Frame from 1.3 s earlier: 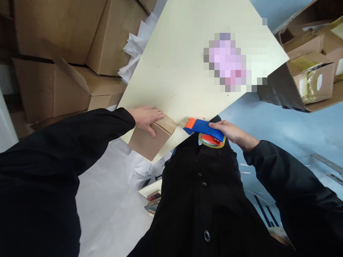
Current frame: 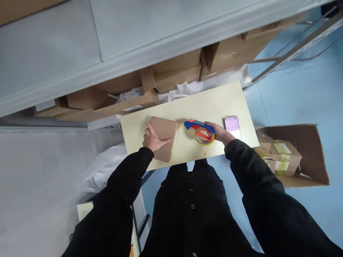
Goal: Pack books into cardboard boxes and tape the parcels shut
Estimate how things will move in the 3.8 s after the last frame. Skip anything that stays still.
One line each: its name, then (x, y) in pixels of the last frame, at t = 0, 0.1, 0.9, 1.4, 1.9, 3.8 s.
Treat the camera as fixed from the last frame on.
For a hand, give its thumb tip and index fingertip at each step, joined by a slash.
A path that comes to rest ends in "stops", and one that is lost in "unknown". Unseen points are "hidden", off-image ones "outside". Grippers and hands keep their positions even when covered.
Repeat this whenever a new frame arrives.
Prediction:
small brown cardboard parcel: (163, 138) (162, 138) (164, 133) (166, 140) (169, 142) (161, 145)
blue and orange tape dispenser: (202, 131) (201, 131) (195, 138) (197, 134) (200, 138) (211, 145)
left hand: (171, 141)/(147, 122) (171, 139)/(146, 122) (166, 130)/(146, 126) (166, 151)/(176, 129) (164, 152)/(176, 133) (167, 146)/(165, 123)
right hand: (205, 124)/(203, 127) (204, 123)/(202, 127) (195, 130)/(194, 135) (195, 126)/(196, 130) (202, 129)/(201, 135) (210, 137)/(211, 143)

